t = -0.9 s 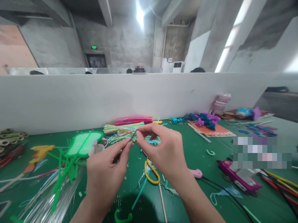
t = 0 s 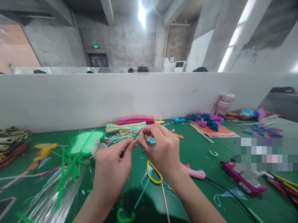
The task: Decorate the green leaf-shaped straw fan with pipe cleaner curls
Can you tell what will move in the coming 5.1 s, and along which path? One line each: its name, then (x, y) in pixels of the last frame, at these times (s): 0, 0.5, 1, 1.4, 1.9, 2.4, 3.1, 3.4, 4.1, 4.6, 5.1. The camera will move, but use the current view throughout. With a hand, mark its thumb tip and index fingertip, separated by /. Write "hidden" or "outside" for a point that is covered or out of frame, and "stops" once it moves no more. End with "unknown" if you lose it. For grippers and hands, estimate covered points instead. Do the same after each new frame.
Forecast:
thin dark green wire stem: (136, 136) (133, 159) (138, 165) (140, 161) (122, 205) (123, 214) outside (120, 155) (127, 183) (139, 189) (136, 186)
left hand: (134, 144)/(136, 142) (133, 162)/(135, 167) (138, 168)/(140, 171) (143, 166)/(144, 169) (144, 168)/(142, 173) (144, 165)/(142, 171) (142, 170)/(144, 177) (123, 159)/(127, 152) (120, 155)/(124, 158) (120, 162)/(119, 171) (144, 188)/(146, 193)
right hand: (144, 131)/(142, 135) (151, 142)/(153, 158) (147, 159)/(144, 160) (148, 156)/(145, 158) (144, 160)/(142, 160) (146, 158)/(143, 158) (141, 167)/(144, 170) (157, 154)/(159, 161) (139, 197)/(134, 207) (142, 197)/(145, 206) (154, 171)/(155, 168)

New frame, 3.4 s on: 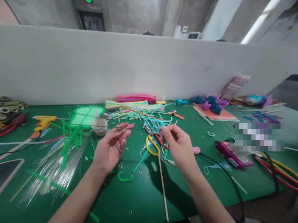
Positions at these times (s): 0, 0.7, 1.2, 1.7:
thin dark green wire stem: (120, 128) (128, 153) (139, 158) (136, 156)
left hand: (124, 132)/(128, 125) (121, 128)/(124, 132) (120, 135)/(119, 143) (143, 157)/(145, 162)
right hand: (160, 128)/(160, 136) (139, 164)/(133, 171) (142, 164)/(144, 171) (154, 145)/(155, 142)

